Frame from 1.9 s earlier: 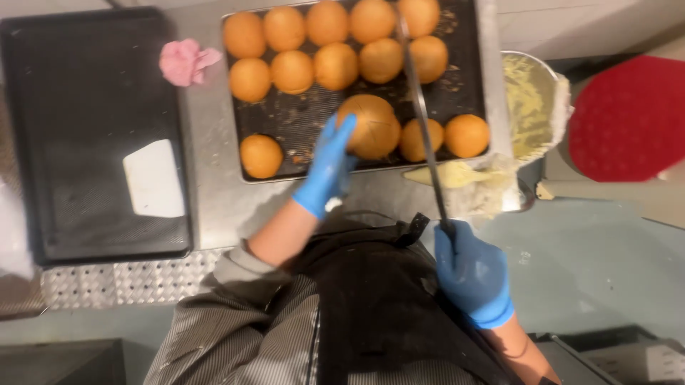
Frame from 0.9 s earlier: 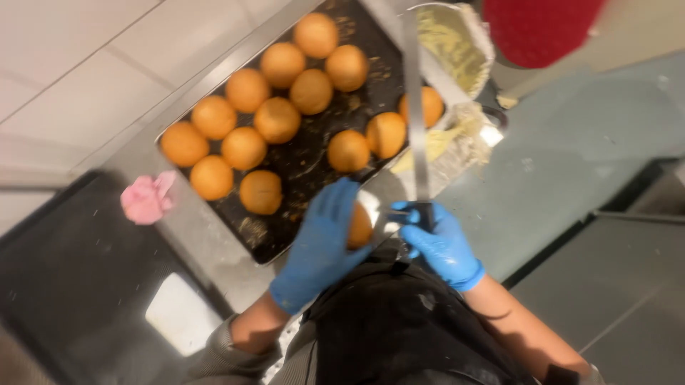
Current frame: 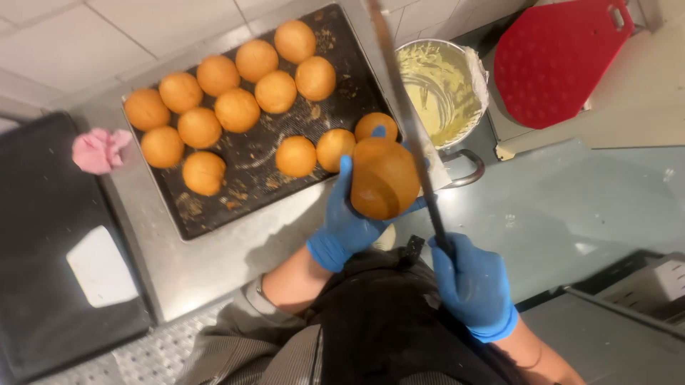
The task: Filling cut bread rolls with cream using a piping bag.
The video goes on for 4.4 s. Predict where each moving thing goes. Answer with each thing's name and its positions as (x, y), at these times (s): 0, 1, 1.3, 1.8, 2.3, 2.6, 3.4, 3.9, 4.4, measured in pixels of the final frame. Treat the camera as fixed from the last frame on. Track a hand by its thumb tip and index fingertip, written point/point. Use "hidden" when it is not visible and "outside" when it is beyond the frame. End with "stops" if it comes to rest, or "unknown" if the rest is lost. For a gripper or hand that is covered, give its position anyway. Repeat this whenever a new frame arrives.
round golden bread roll: (383, 179) (534, 198) (488, 203) (480, 194) hidden (507, 199) (545, 210) hidden hidden
long bread knife with black handle: (409, 134) (394, 137) (387, 154) (397, 148) (412, 130) (405, 132) (406, 147) (429, 180) (413, 127)
left hand: (339, 156)/(388, 138) (389, 172)/(412, 125) (380, 188)/(410, 151) (375, 158)/(414, 154) (351, 137)/(414, 123) (363, 151)/(412, 126) (366, 156)/(414, 122) (354, 155)/(407, 124) (366, 155)/(400, 110)
right hand: (438, 249)/(436, 238) (421, 244)/(430, 240) (421, 247)/(427, 242) (439, 254)/(449, 247) (442, 251)/(451, 244) (433, 250)/(437, 245) (424, 258)/(432, 247) (446, 256)/(452, 246) (433, 244)/(438, 240)

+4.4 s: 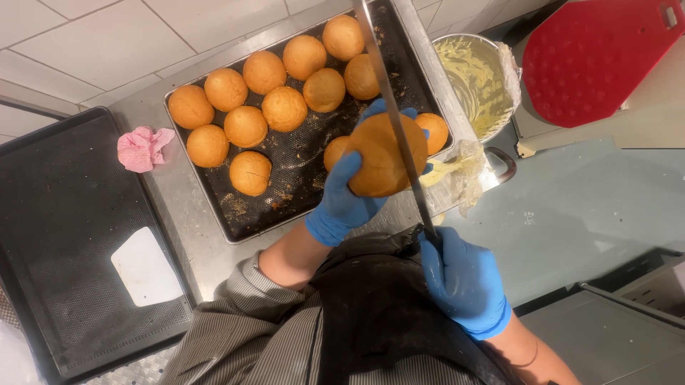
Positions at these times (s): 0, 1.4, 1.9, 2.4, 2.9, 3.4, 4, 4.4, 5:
round golden bread roll: (385, 155) (311, 165) (315, 189) (313, 186) (313, 195) (441, 203) (472, 179) (479, 182) (466, 180)
long bread knife with black handle: (398, 128) (450, 80) (402, 63) (476, 88) stops
clear piping bag of cream: (455, 171) (455, 171) (455, 171) (455, 171) (459, 166) (561, 140) (596, 137) (591, 136) (559, 137)
left hand: (350, 156)/(384, 113) (282, 158)/(304, 147) (331, 200)/(295, 176) (333, 200)/(301, 174) (330, 208)/(296, 182) (448, 225)/(423, 182) (477, 214)/(473, 189) (482, 210)/(475, 185) (467, 210)/(456, 189)
right hand: (424, 242)/(429, 238) (463, 137)/(466, 136) (412, 90)/(427, 84) (462, 194)/(451, 197) (464, 154)/(469, 159) (581, 136)/(560, 146) (583, 144)/(572, 147) (567, 142)/(560, 150) (507, 151)/(499, 164)

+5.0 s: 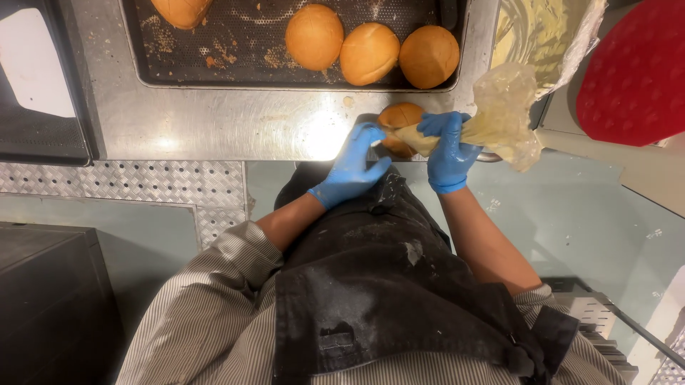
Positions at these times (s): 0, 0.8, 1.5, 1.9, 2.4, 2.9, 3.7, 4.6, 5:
round golden bread roll: (401, 129) (408, 123) (404, 125) (399, 122) (402, 120) (399, 121) (404, 120) (402, 121) (394, 116)
left hand: (386, 164)/(385, 136) (381, 137)/(406, 115) (380, 160)/(395, 132) (380, 142)/(397, 111) (380, 143)/(398, 117) (375, 146)/(382, 118) (384, 154)/(395, 124) (379, 150)/(399, 114) (374, 144)/(391, 109)

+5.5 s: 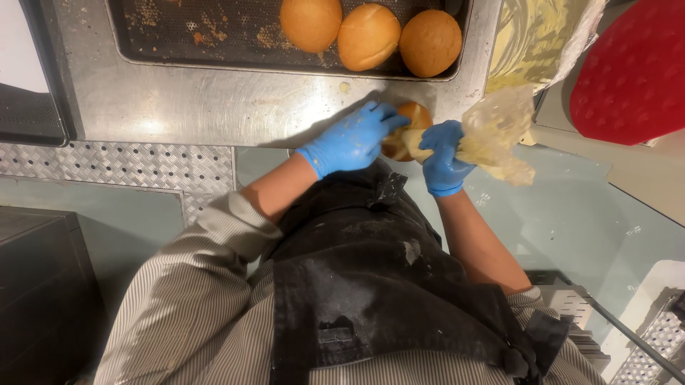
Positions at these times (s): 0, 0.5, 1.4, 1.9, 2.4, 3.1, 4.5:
round golden bread roll: outside outside outside outside (135, 10) outside outside
round golden bread roll: (407, 130) (414, 131) (387, 132) (219, 62) (118, 0) stops
clear piping bag of cream: (469, 142) (478, 144) (532, 181) (486, 173) (457, 215) (410, 133) (438, 119)
left hand: (375, 144)/(403, 123) (382, 152)/(386, 123) (361, 122)/(375, 106) (240, 58)/(254, 48) (183, 51)/outside (197, 30)/(220, 2) (208, 105)/(218, 88)
right hand: (451, 130)/(440, 144) (460, 123)/(440, 139) (565, 175)/(537, 171) (512, 166)/(484, 164) (484, 213)/(456, 211) (422, 115)/(402, 115) (492, 120)/(454, 110)

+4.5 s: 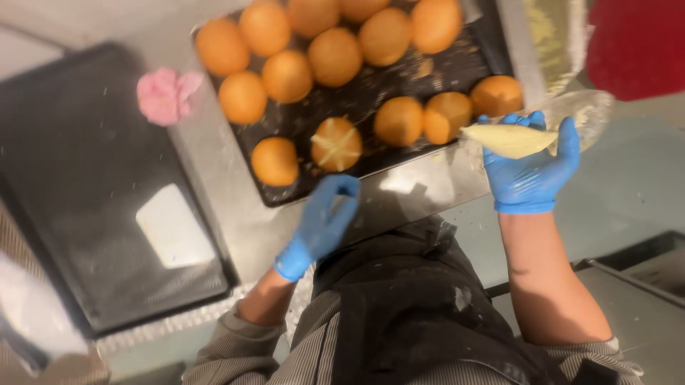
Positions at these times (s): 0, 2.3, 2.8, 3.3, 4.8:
clear piping bag of cream: (530, 136) outside outside outside outside
right hand: (580, 119)/(542, 124) outside outside outside outside

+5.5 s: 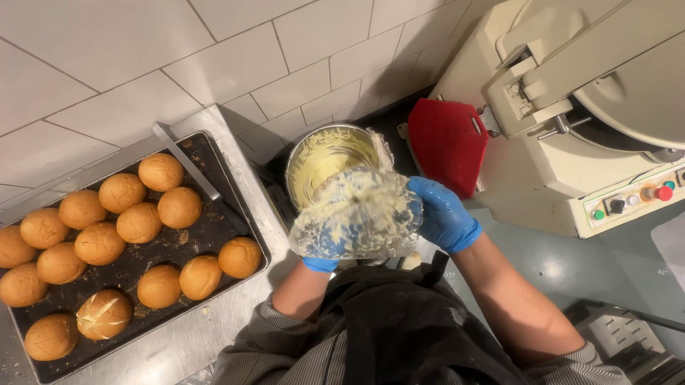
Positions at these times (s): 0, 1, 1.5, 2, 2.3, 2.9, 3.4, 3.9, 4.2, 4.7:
clear piping bag of cream: (353, 214) (327, 207) (361, 227) (357, 208) (338, 167) (361, 164) (368, 208) (347, 176) (349, 172) (349, 160)
left hand: (330, 189)/(352, 178) (331, 207)/(352, 193) (323, 209)/(347, 191) (307, 179)/(359, 169) (307, 174)/(340, 158) (332, 167)/(346, 150) (350, 205)/(357, 196) (333, 187)/(329, 181) (324, 201)/(315, 195) (356, 156)/(333, 154)
right hand: (413, 182)/(390, 181) (391, 173)/(373, 178) (416, 181)/(404, 185) (414, 182)/(403, 185) (427, 147)/(412, 159) (475, 161)/(473, 172) (389, 160)/(394, 159) (369, 159)/(368, 156) (376, 159)/(373, 158) (371, 144)/(371, 143)

